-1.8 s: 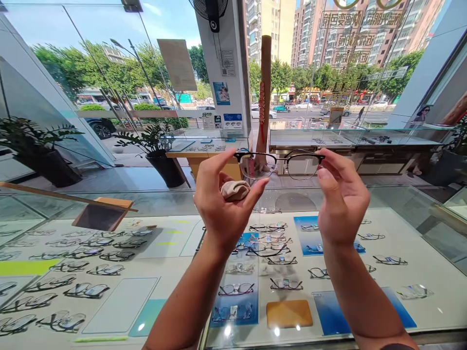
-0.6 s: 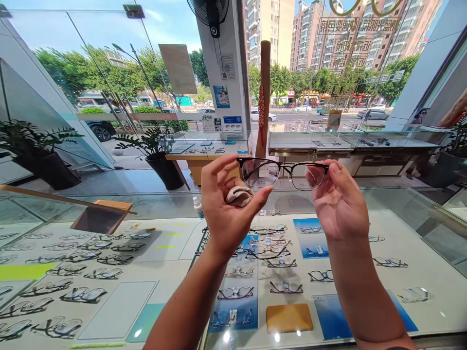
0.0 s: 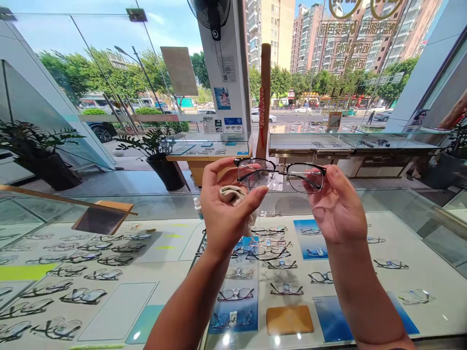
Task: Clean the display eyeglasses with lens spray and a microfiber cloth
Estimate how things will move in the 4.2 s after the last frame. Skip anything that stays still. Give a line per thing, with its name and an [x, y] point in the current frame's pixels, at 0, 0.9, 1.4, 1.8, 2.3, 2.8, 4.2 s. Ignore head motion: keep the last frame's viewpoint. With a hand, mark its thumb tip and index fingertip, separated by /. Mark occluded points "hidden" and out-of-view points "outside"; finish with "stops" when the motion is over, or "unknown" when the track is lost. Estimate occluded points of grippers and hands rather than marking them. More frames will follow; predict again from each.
black half-rim eyeglasses: [281, 174] [292, 177] [294, 170] [231, 222] [247, 222] [258, 226] [258, 226]
thin metal round eyeglasses: [268, 214] [268, 214] [268, 214] hidden hidden hidden [267, 184]
beige microfiber cloth: [233, 195] [257, 235] [241, 188] [197, 210] [212, 220] [214, 221] [222, 206]
left hand: [270, 189]/[235, 166] [273, 178]/[277, 197] [265, 182]/[248, 178] [230, 206]/[216, 211] [231, 224]/[220, 229] [229, 222]/[216, 231] [233, 210]/[226, 219]
right hand: [326, 169]/[323, 172] [287, 197]/[289, 191] [294, 188]/[295, 188] [267, 214]/[268, 218] [269, 222]/[269, 224] [271, 220]/[271, 226] [272, 185]/[265, 184]

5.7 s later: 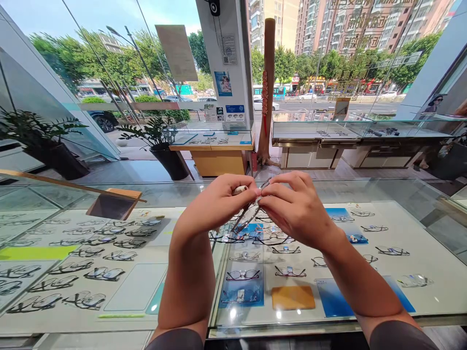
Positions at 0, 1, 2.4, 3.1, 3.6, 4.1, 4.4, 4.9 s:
thin metal round eyeglasses: [252, 202] [260, 170] [296, 170] [298, 190] [303, 204] [276, 222] [271, 228] [268, 234]
beige microfiber cloth: [239, 191] [212, 171] [204, 204] [181, 245] stops
small lens spray bottle: hidden hidden hidden [206, 195] [228, 197] [253, 219] [256, 225] [251, 225]
left hand: [265, 193]/[249, 206] [229, 161]/[230, 174] [211, 172]/[216, 164] [213, 201]/[203, 197] [237, 198]/[234, 195] [248, 207]/[258, 221] [263, 217]/[261, 225] [262, 216]/[257, 221]
right hand: [263, 203]/[258, 208] [275, 189]/[274, 192] [300, 165]/[300, 169] [303, 187]/[304, 191] [302, 202]/[302, 202] [277, 219]/[278, 219] [271, 229]/[273, 228] [268, 236]/[271, 233]

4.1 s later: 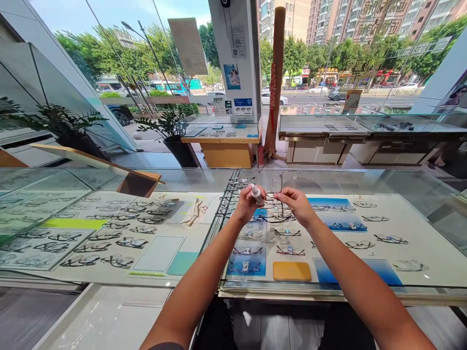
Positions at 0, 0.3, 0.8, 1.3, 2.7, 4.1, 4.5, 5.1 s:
thin metal round eyeglasses: [277, 199] [273, 204] [270, 209] [278, 194] [284, 198] [288, 193] stops
small lens spray bottle: [257, 195] [259, 200] [255, 199] [266, 208] hidden [179, 193] stops
left hand: [253, 185]/[262, 199] [266, 194]/[264, 203] [264, 194]/[260, 199] [278, 208]/[270, 209] unknown
right hand: [278, 196]/[279, 198] [272, 204]/[274, 205] [269, 209]/[272, 209] [282, 197]/[283, 197] [284, 198]/[285, 197] [288, 193]/[291, 195] stops

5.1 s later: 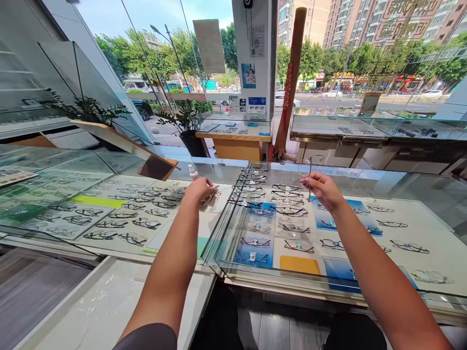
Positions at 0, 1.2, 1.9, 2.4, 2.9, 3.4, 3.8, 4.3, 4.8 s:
beige microfiber cloth: [209, 197] [301, 192] [299, 194] [301, 197] [297, 195] [295, 192] stops
left hand: [217, 191]/[211, 189] [283, 174]/[280, 180] [297, 185]/[291, 182] [300, 190]/[296, 192] [304, 193]/[303, 188] [301, 188]/[297, 192] [300, 187]/[299, 184] [295, 185]/[298, 186] [292, 182]/[296, 185]
right hand: [306, 179]/[308, 181] [304, 176]/[301, 179] [301, 177]/[299, 181] [304, 176]/[303, 178] [301, 176]/[300, 179] [298, 179]/[299, 184] [299, 178]/[299, 183] stops

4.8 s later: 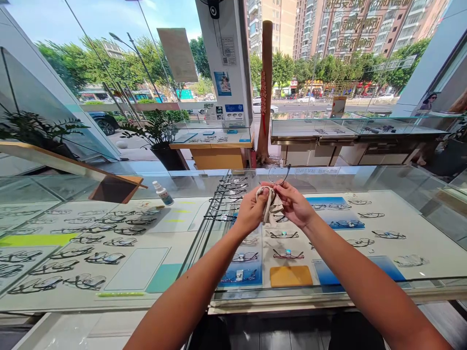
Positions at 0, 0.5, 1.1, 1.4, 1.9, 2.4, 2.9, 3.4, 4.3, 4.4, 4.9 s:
thin metal round eyeglasses: [277, 185] [274, 186] [275, 185] [274, 189] [269, 195] [269, 194] [267, 199] stops
beige microfiber cloth: [266, 201] [266, 199] [267, 198] [270, 201] [259, 194] [258, 192] [259, 196] [259, 198] [262, 195] [261, 200] [260, 200]
left hand: [270, 190]/[276, 191] [273, 193]/[273, 190] [275, 193]/[276, 190] [266, 185]/[271, 194] [250, 177]/[261, 185] [252, 175]/[261, 181] [260, 180]/[262, 193] [269, 188]/[264, 194] [273, 194]/[269, 192] [271, 190]/[265, 195] [268, 188]/[264, 197]
right hand: [277, 187]/[277, 186] [275, 188]/[278, 189] [276, 186]/[277, 188] [278, 184]/[277, 185] [273, 197]/[278, 200] [274, 193]/[279, 197] [269, 200]/[274, 203] [267, 202]/[271, 206] [273, 195]/[278, 202] [270, 198]/[273, 205] [269, 202]/[276, 207]

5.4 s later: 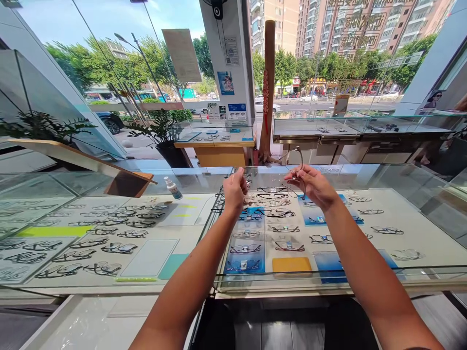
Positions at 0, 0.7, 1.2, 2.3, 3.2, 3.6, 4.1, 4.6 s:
thin metal round eyeglasses: [293, 172] [287, 139] [292, 144] [269, 121] stops
beige microfiber cloth: [242, 194] [237, 140] [245, 145] [222, 140] [228, 137] stops
left hand: [245, 165]/[242, 183] [276, 142]/[261, 106] [283, 156]/[272, 108] [255, 135]/[232, 109] [258, 130]/[237, 112] [258, 132]/[241, 118] stops
right hand: [298, 171]/[296, 176] [287, 133]/[291, 144] [298, 132]/[297, 146] [290, 134]/[303, 106] [289, 131]/[301, 107] [288, 132]/[297, 110] stops

